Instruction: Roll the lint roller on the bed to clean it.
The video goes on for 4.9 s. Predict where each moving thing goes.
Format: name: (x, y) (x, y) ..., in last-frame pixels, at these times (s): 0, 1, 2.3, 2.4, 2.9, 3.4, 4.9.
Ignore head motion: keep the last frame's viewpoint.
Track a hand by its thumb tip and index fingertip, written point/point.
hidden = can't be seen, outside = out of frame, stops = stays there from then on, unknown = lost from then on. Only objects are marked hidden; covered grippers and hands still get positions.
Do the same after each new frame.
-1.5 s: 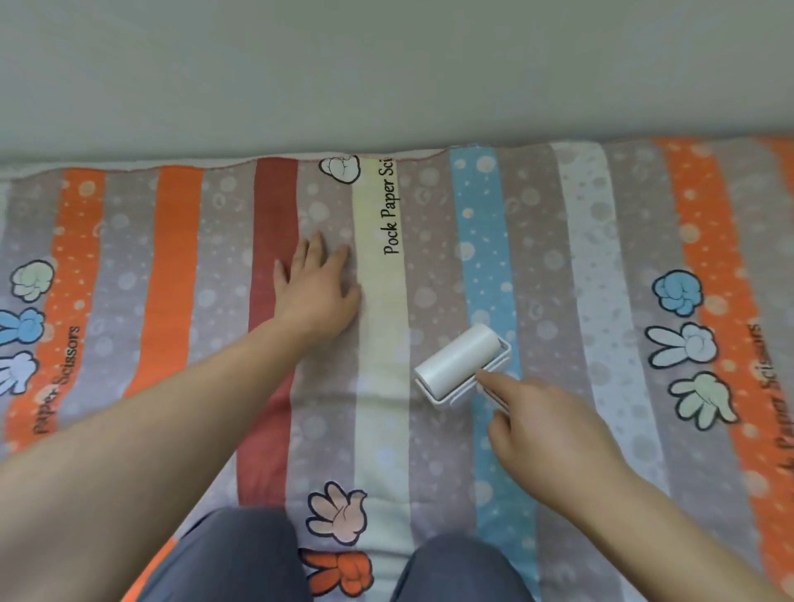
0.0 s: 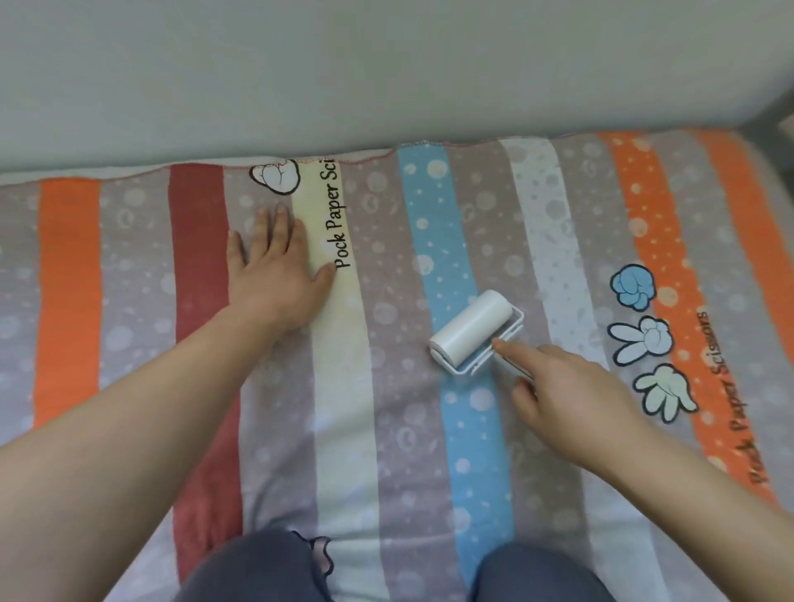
white lint roller: (475, 333) (453, 178) (684, 354) (727, 347) (547, 167) (625, 264) (737, 248)
left hand: (327, 259)/(291, 216) (403, 240)/(383, 191) (488, 291)/(458, 254) (495, 299)/(454, 251) (499, 245)/(466, 196) (503, 242)/(465, 200) (623, 241)/(586, 197)
right hand: (513, 371)/(488, 327) (483, 219)/(464, 182) (749, 399)/(696, 353) outside/(739, 344) (579, 203)/(555, 163) (670, 303)/(638, 266) (771, 293)/(741, 253)

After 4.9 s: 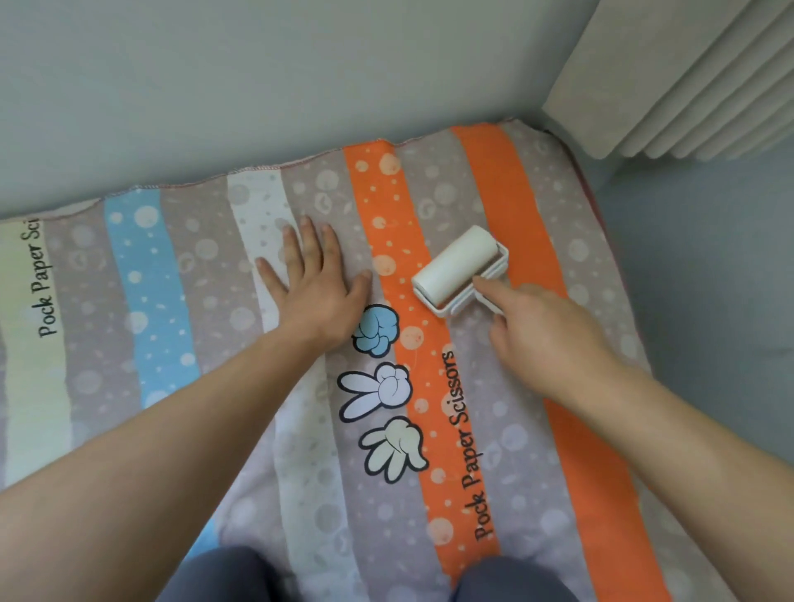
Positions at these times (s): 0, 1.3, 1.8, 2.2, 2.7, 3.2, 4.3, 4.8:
white lint roller: (459, 269) (462, 328) (564, 292) (493, 137) (574, 240) (648, 236) (657, 341) (551, 310)
left hand: (363, 268)/(321, 221) (361, 289)/(334, 239) (408, 266)/(386, 212) (458, 254)/(408, 184) (468, 246)/(409, 183) (490, 241)/(475, 191) (493, 248)/(465, 201) (485, 384)/(437, 303)
right hand: (494, 319)/(469, 273) (510, 367)/(475, 324) (638, 345)/(588, 297) (526, 179)/(505, 158) (620, 279)/(587, 242) (707, 270)/(668, 245) (712, 379)/(672, 356) (602, 350)/(563, 309)

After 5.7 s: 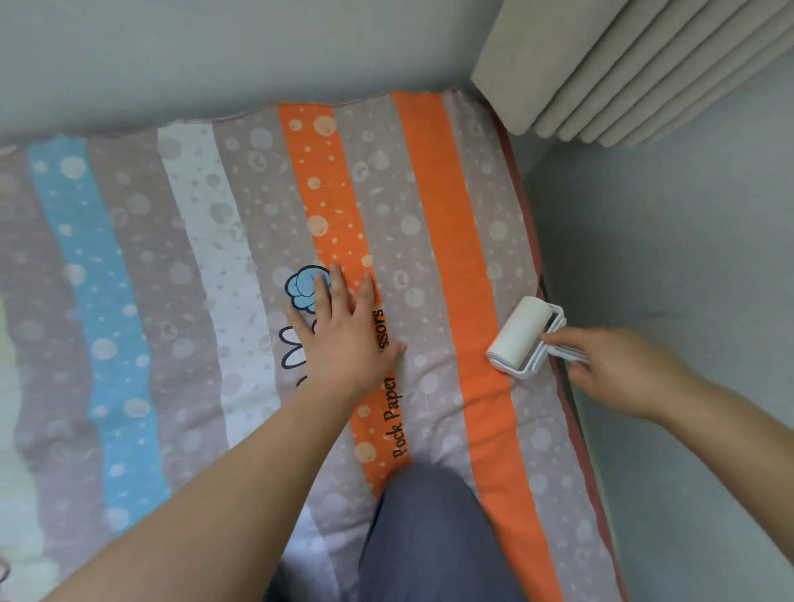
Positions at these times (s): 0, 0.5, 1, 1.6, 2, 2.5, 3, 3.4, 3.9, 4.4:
white lint roller: (525, 336) (512, 331) (568, 384) (508, 352) (576, 426) (420, 352) (507, 441) (566, 495) (358, 353) (392, 391)
left hand: (404, 337)/(362, 268) (414, 371)/(373, 301) (441, 368)/(374, 295) (448, 419)/(374, 343) (439, 418)/(385, 367) (387, 428)/(339, 377) (388, 429)/(337, 378) (389, 437)/(336, 390) (360, 458)/(289, 401) (339, 446)/(289, 400)
right hand: (573, 364)/(539, 336) (557, 359)/(528, 330) (618, 414)/(584, 380) (538, 385)/(513, 349) (614, 464)/(586, 421) (459, 391)/(437, 363) (542, 480)/(516, 436) (617, 532)/(576, 490) (398, 392)/(374, 361) (431, 429)/(409, 397)

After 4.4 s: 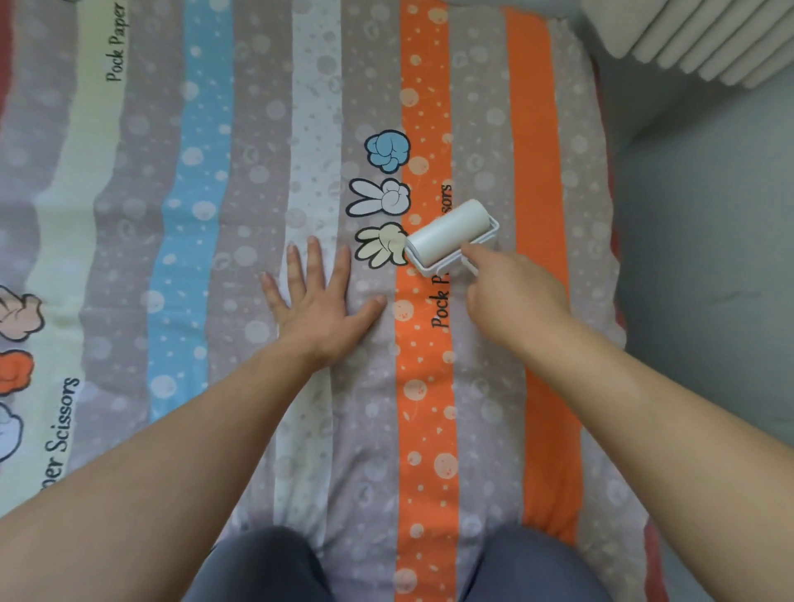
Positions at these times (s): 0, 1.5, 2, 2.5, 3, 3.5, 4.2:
white lint roller: (452, 237) (390, 213) (462, 309) (425, 233) (284, 162) (373, 274) (382, 257)
left hand: (381, 294)/(343, 243) (318, 260)/(282, 210) (315, 262)/(290, 220) (305, 265)/(266, 214) (254, 248)/(235, 206) (283, 256)/(235, 207) (255, 259)/(223, 209)
right hand: (483, 282)/(465, 253) (419, 257)/(403, 228) (495, 358)/(471, 311) (468, 265)/(436, 237) (323, 203)/(309, 191) (406, 315)/(385, 277) (424, 282)/(397, 261)

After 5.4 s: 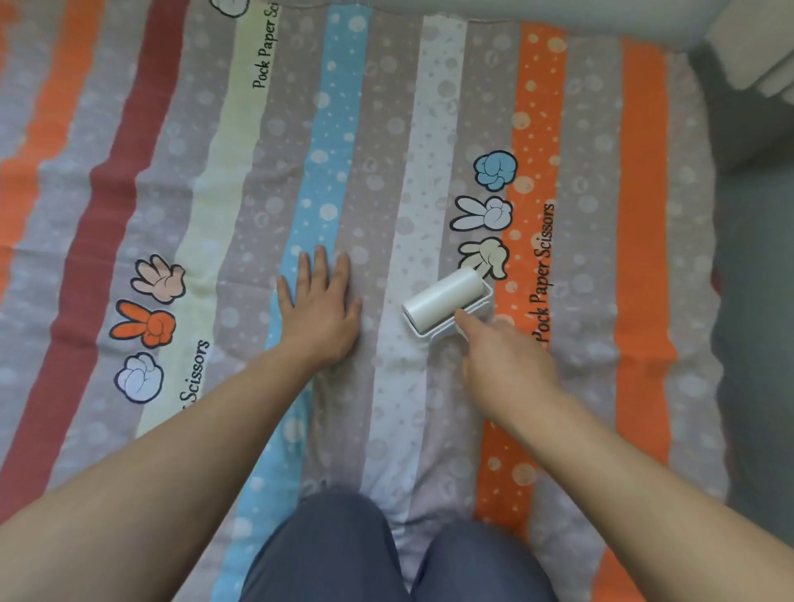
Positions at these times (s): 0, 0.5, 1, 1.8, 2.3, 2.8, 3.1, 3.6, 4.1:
white lint roller: (447, 303) (499, 359) (348, 177) (338, 220) (384, 304) (364, 266) (235, 144) (262, 196) (294, 246)
left hand: (352, 293)/(339, 250) (358, 313)/(345, 262) (293, 250)/(286, 214) (275, 230)/(257, 192) (283, 250)/(265, 213) (268, 270)/(266, 232) (218, 233)/(206, 192) (211, 223)/(200, 181) (213, 223)/(204, 184)
right hand: (479, 346)/(458, 307) (529, 400)/(508, 373) (383, 220)/(362, 200) (364, 260)/(352, 234) (408, 340)/(393, 295) (401, 295)/(377, 271) (261, 181)/(257, 162) (279, 229)/(276, 205) (311, 288)/(307, 242)

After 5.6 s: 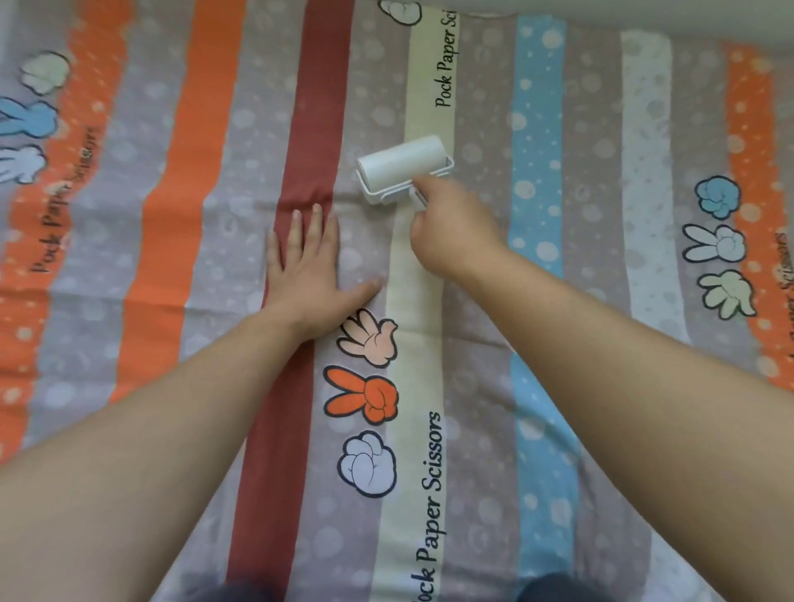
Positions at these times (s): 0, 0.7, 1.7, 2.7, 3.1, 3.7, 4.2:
white lint roller: (404, 168) (458, 272) (355, 158) (383, 302) (415, 330) (353, 147) (223, 145)
left hand: (378, 277)/(330, 207) (356, 259)/(327, 208) (286, 235)/(262, 181) (274, 235)/(230, 183) (280, 240)/(227, 185) (246, 223)/(214, 176) (181, 220)/(164, 174)
right hand: (428, 218)/(411, 198) (495, 314)/(475, 286) (399, 195)/(376, 172) (415, 341)/(397, 308) (447, 353)/(425, 335) (394, 176)/(368, 167) (245, 193)/(241, 158)

